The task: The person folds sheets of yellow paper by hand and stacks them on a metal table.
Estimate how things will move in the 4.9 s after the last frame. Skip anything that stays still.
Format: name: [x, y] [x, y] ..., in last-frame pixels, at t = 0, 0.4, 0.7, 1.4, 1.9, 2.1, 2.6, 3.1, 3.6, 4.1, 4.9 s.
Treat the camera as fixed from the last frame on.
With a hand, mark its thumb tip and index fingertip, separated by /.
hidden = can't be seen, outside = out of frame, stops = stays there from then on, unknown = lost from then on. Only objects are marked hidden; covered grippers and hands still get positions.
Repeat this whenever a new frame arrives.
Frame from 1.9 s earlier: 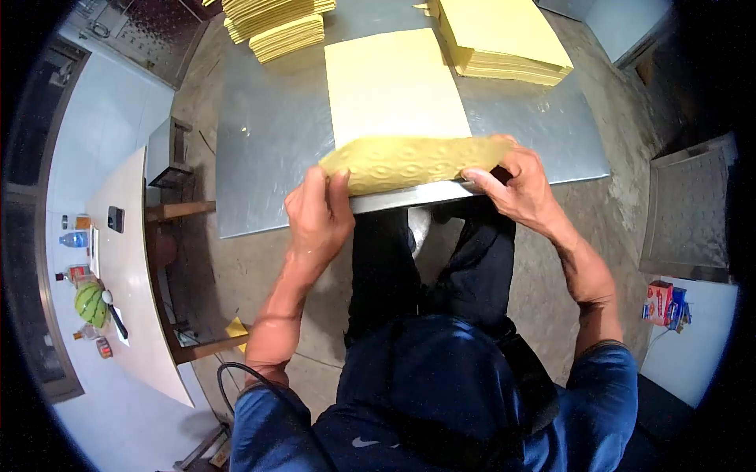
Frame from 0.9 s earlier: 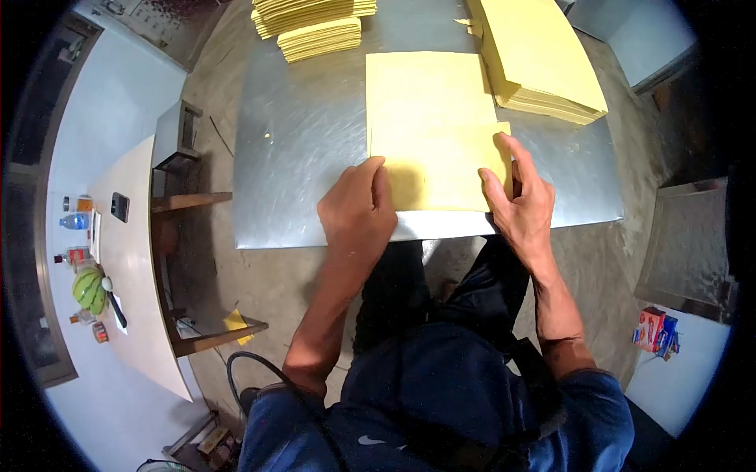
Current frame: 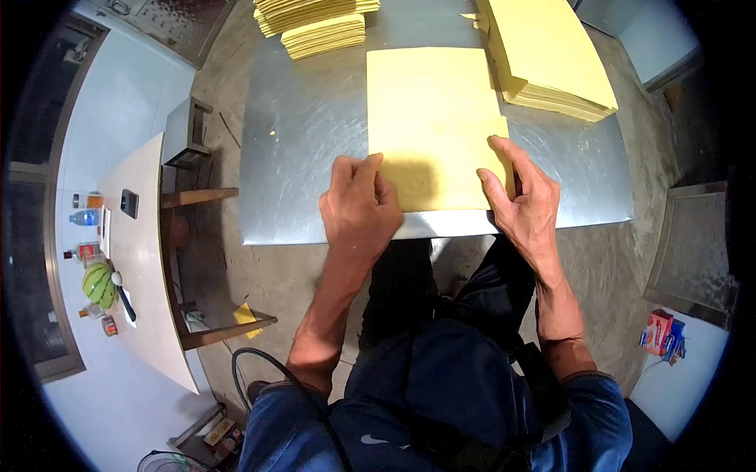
yellow paper sheet: [436, 130] [441, 139] [450, 138] [450, 143] [446, 149] [445, 167] [435, 205] [427, 170] [421, 146] [417, 142] [417, 141]
left hand: [376, 177]/[379, 157] [379, 176]/[386, 153] [383, 177]/[390, 152] [470, 250]/[477, 195] [391, 248]/[394, 204] [374, 254]/[387, 234] [363, 237]/[384, 219] [367, 208]/[366, 177] [367, 161]/[363, 134] [367, 166]/[355, 139] [358, 166]/[357, 149]
right hand: [483, 175]/[497, 140] [493, 186]/[508, 150] [452, 240]/[445, 210] [497, 239]/[497, 214] [496, 247]/[500, 223] [496, 259]/[500, 230] [504, 266]/[492, 243] [495, 201]/[493, 180] [482, 161]/[494, 149] [482, 151]/[496, 151] [483, 147]/[499, 150]

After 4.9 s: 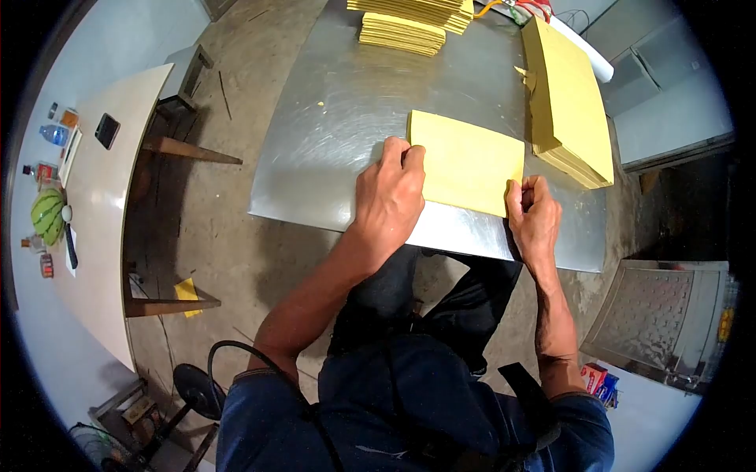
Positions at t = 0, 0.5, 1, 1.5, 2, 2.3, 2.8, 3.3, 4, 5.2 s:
yellow paper sheet: [465, 163] [466, 165] [461, 164] [469, 164] [455, 159] [457, 163] [480, 169] [469, 168] stops
left hand: [411, 168]/[416, 151] [406, 167]/[414, 156] [412, 162]/[424, 148] [481, 176]/[490, 139] [434, 173]/[437, 121] [430, 173]/[435, 123] [496, 195]/[504, 140] [430, 180]/[439, 116] [431, 180]/[442, 116] [443, 184]/[458, 126]
right hand: [512, 185]/[522, 191] [510, 189]/[523, 187] [461, 176]/[481, 137] [474, 177]/[484, 141] [464, 178]/[474, 139] [467, 177]/[481, 136] [500, 179]/[510, 144] [483, 200]/[507, 143] [496, 208]/[512, 138] [469, 202]/[480, 129]

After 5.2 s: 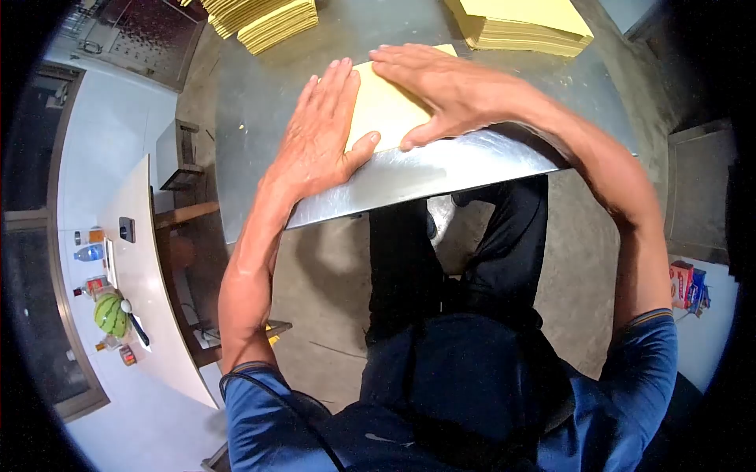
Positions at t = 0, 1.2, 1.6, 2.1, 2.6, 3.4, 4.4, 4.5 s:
yellow paper sheet: [387, 104] [387, 144] [391, 146] [360, 152] [382, 146] stops
left hand: [372, 135]/[355, 70] [358, 209]/[326, 113] [412, 176]/[380, 89] [349, 193]/[314, 115] [351, 195]/[314, 115] [344, 190]/[315, 119] [436, 158]/[406, 81] [440, 164]/[402, 84]
right hand: [410, 139]/[381, 59] [446, 176]/[418, 92] [447, 175]/[417, 91] [378, 190]/[341, 111] [451, 166]/[422, 87] [449, 172]/[411, 88] [447, 173]/[417, 85] [450, 174]/[417, 85]

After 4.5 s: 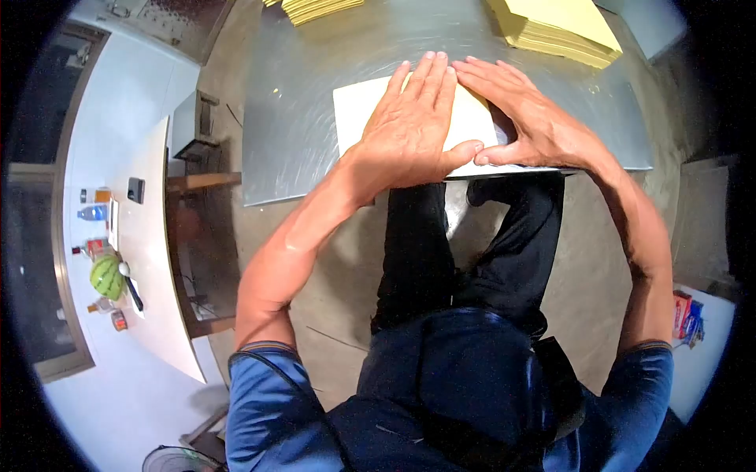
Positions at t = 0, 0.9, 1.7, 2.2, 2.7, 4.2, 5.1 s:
yellow paper sheet: [416, 125] [413, 123] [421, 117] [403, 121] [425, 117] [424, 119] [400, 119]
left hand: [473, 148]/[444, 67] [381, 168]/[349, 87] [430, 152]/[408, 73] [390, 161]/[358, 83] [401, 155]/[376, 80] [391, 153]/[363, 79] [370, 153]/[346, 89]
right hand: [482, 158]/[460, 70] [439, 157]/[419, 76] [494, 155]/[471, 71] [405, 165]/[376, 85] [479, 152]/[465, 71] [483, 151]/[471, 68] [416, 158]/[396, 77]

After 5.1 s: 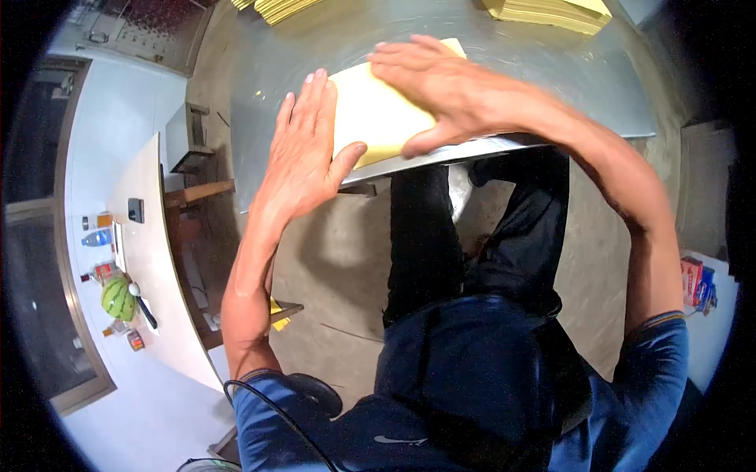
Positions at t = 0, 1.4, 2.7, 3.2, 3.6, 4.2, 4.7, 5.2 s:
yellow paper sheet: [387, 106] [390, 108] [392, 103] [408, 106] [404, 132] [378, 148] hidden outside
left hand: [360, 145]/[327, 82] [362, 143]/[321, 82] [368, 130]/[333, 76] [366, 141]/[334, 86] [372, 203]/[319, 154] [362, 205]/[365, 158] [453, 53]/outside [442, 51]/[450, 8]
right hand: [409, 145]/[378, 63] [383, 154]/[347, 75] [410, 177]/[384, 80] [474, 135]/[471, 46] [472, 165]/[459, 129] [508, 199]/[523, 96] unknown

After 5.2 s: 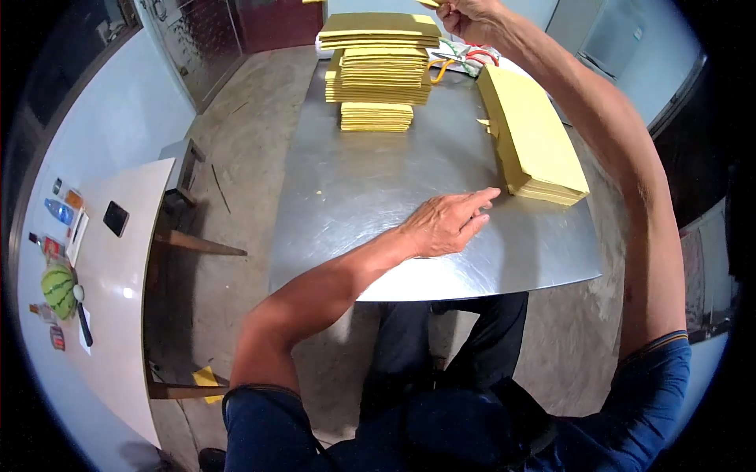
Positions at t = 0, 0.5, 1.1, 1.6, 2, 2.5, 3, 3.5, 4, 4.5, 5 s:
yellow paper sheet: [378, 2] [377, 19] stops
yellow paper sheet: [535, 130] [535, 130] [535, 130] [535, 130] [535, 130] [535, 139] [530, 125] [529, 127] [510, 126] stops
left hand: [482, 219]/[495, 189] [481, 220]/[493, 189] [482, 219]/[492, 195] [475, 211]/[485, 201] [470, 200]/[479, 188] [521, 154]/[528, 150] [535, 142]/[531, 144] [524, 148]/[528, 138] [522, 147]/[526, 136] [523, 148]/[526, 137] [527, 154]/[530, 144]
right hand: outside/[426, 0] [417, 13]/[432, 23] [440, 17]/[443, 29] [504, 237]/[503, 232] [569, 201]/[565, 193] [611, 167]/[609, 163] [587, 169]/[595, 163] [545, 189]/[548, 165] [546, 187]/[544, 164] [551, 191]/[548, 166] [550, 175]/[546, 164]

